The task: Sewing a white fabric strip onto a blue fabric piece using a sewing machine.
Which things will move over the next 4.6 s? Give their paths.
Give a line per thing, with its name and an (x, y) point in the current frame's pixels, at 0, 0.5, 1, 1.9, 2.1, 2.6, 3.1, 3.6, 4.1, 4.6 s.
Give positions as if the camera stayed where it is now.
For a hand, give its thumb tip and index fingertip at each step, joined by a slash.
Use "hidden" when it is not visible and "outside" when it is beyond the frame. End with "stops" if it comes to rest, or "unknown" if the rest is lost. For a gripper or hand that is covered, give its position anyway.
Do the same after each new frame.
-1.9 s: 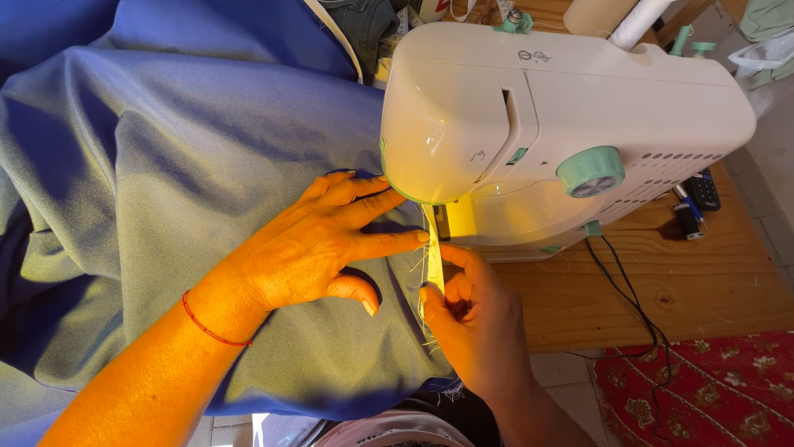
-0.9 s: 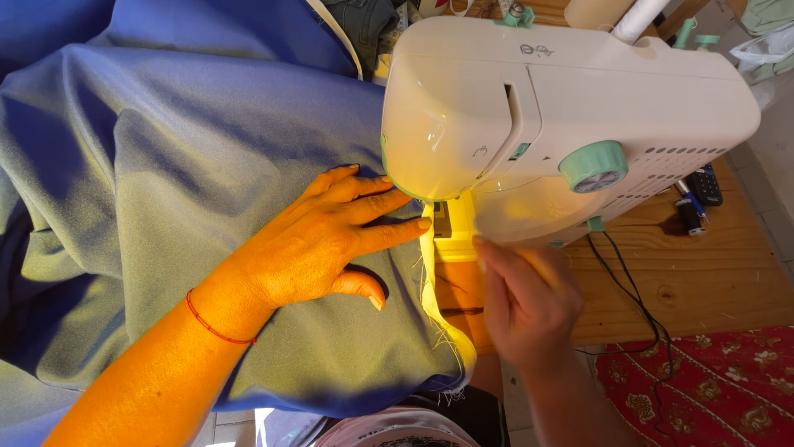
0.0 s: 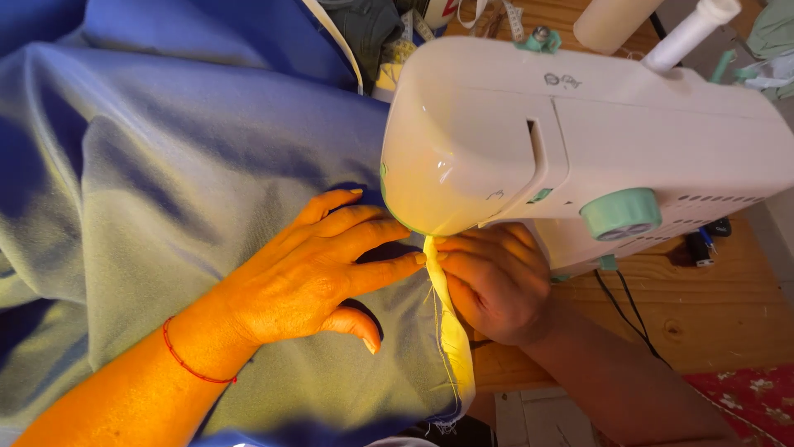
left hand: (381, 358)/(420, 259) (387, 351)/(424, 261) (391, 352)/(424, 238) (397, 339)/(429, 236) (395, 336)/(427, 235) (388, 335)/(423, 242) (394, 342)/(428, 249) (394, 346)/(428, 251) (396, 343)/(429, 233) (400, 339)/(431, 232)
right hand: (449, 255)/(443, 261) (444, 250)/(433, 253) (437, 277)/(430, 272) (442, 264)/(439, 266) (447, 280)/(440, 278) (457, 252)/(455, 255) (449, 269)/(443, 268) (447, 272)/(439, 270) (445, 285)/(439, 285) (451, 293)/(441, 289)

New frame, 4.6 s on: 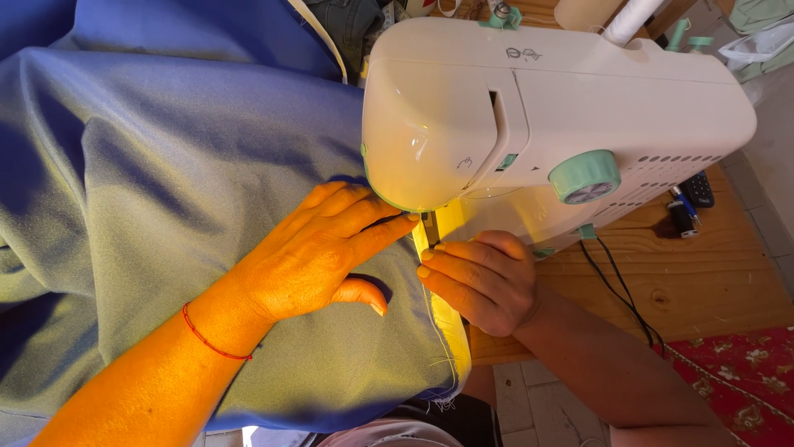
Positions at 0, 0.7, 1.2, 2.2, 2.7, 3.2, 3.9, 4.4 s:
blue fabric piece: (186, 191) (186, 187) (184, 189) (194, 184) (205, 180) (207, 181) (198, 180) (193, 179)
white fabric strip: (443, 308) (449, 310) (449, 306) (440, 311) (438, 306) (441, 307) (447, 298) (440, 291)
left hand: (390, 321)/(416, 218) (387, 315)/(414, 217) (382, 314)/(415, 218) (363, 155)/(370, 166) (379, 156)/(380, 157) (403, 153)/(397, 134) (397, 269)/(405, 224) (383, 297)/(410, 235)
right hand: (436, 274)/(427, 272) (431, 261)/(434, 273) (440, 257)/(434, 270) (415, 268)/(416, 265) (415, 264)/(417, 263) (422, 262)/(419, 261) (441, 253)/(435, 251) (428, 236)/(428, 227)

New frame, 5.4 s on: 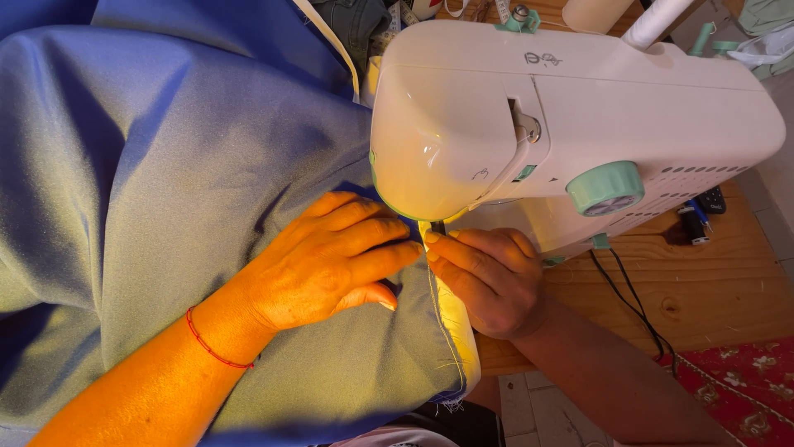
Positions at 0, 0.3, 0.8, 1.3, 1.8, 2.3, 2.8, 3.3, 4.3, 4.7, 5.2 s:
left hand: (396, 314)/(422, 249) (395, 314)/(427, 231) (394, 314)/(428, 233) (384, 188)/(382, 193) (382, 144)/(375, 154) (386, 136)/(382, 159) (388, 123)/(386, 150) (392, 125)/(389, 157) (402, 257)/(398, 219) (411, 304)/(420, 249) (414, 303)/(421, 252)
right hand: (435, 257)/(435, 261) (436, 257)/(437, 264) (443, 267)/(439, 271) (435, 272)/(433, 271) (428, 271)/(427, 269) (431, 271)/(429, 267) (429, 266)/(428, 263) (418, 270)/(422, 266) (443, 259)/(445, 246) (439, 246)/(448, 233) (445, 245)/(436, 248)

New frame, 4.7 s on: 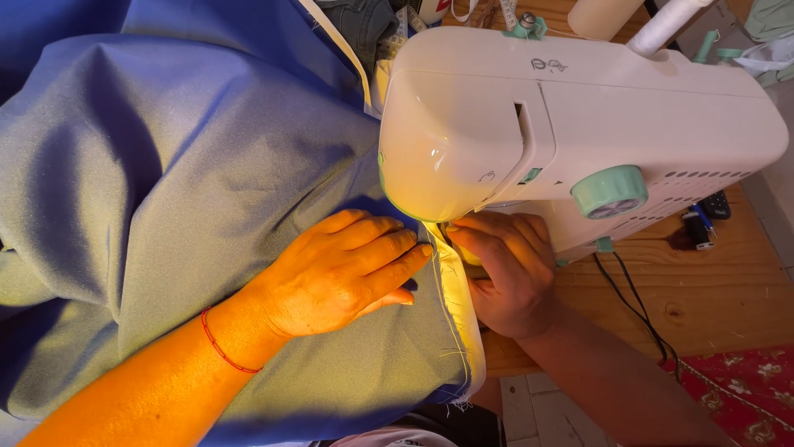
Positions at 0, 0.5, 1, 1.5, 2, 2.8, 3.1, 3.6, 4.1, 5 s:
blue fabric piece: (217, 181) (219, 180) (218, 179) (222, 178) (216, 175) (231, 172) stops
white fabric strip: (459, 305) (459, 304) (459, 308) (457, 310) (459, 319) (455, 322) (453, 318) (456, 314) (457, 312) (470, 306)
left hand: (418, 302)/(427, 248) (421, 300)/(428, 251) (418, 299)/(430, 253) (413, 306)/(425, 241) (385, 159)/(386, 171) (395, 142)/(386, 173) (398, 135)/(384, 168) (411, 135)/(398, 149) (425, 137)/(413, 129) (419, 300)/(430, 247)
right hand: (445, 245)/(455, 233) (452, 245)/(443, 248) (450, 263)/(443, 264) (443, 267)/(439, 270) (437, 276)/(429, 269) (436, 274)/(430, 269) (438, 272)/(430, 264) (440, 266)/(433, 260) (442, 262)/(431, 256) (458, 250)/(450, 248)

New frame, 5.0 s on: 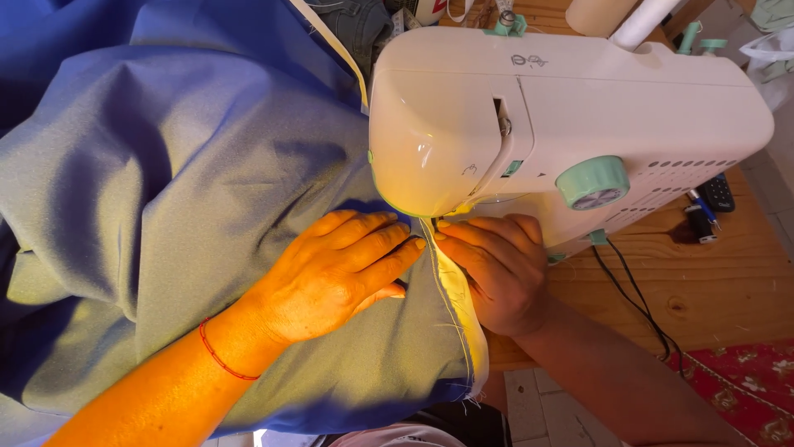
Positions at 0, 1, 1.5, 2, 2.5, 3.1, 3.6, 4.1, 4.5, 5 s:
white fabric strip: (459, 300) (459, 302) (460, 300) (458, 298) (455, 296) (448, 291) (433, 306) (454, 306) stops
left hand: (409, 295)/(419, 243) (402, 303)/(428, 224) (404, 303)/(423, 226) (409, 303)/(424, 225) (407, 305)/(422, 227) (407, 310)/(431, 231) (403, 308)/(431, 235) (403, 306)/(433, 236) (402, 303)/(432, 240) (397, 306)/(422, 235)
right hand: (446, 246)/(439, 244) (449, 261)/(437, 263) (443, 254)/(448, 239) (487, 259)/(465, 253) (445, 274)/(457, 274) (439, 274)/(438, 278) (440, 295)/(441, 272) (466, 257)/(448, 251) (439, 254)/(435, 256) (435, 260)/(430, 263)

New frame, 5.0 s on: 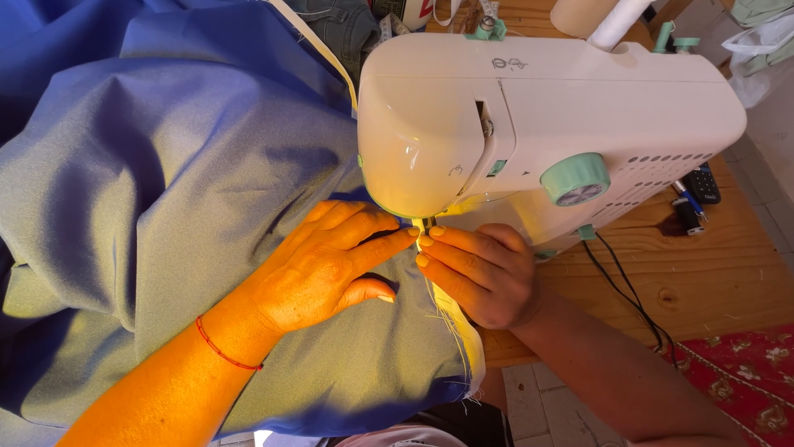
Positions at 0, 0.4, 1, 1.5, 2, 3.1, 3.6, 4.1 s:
blue fabric piece: (217, 183) (213, 182) (213, 184) (217, 180) (214, 178) (205, 184) (202, 190) (207, 184)
left hand: (392, 305)/(416, 235) (392, 296)/(408, 238) (394, 299)/(411, 235) (385, 306)/(417, 228) (371, 307)/(413, 225) (367, 292)/(404, 228) (376, 167)/(383, 171) (371, 156)/(366, 173)

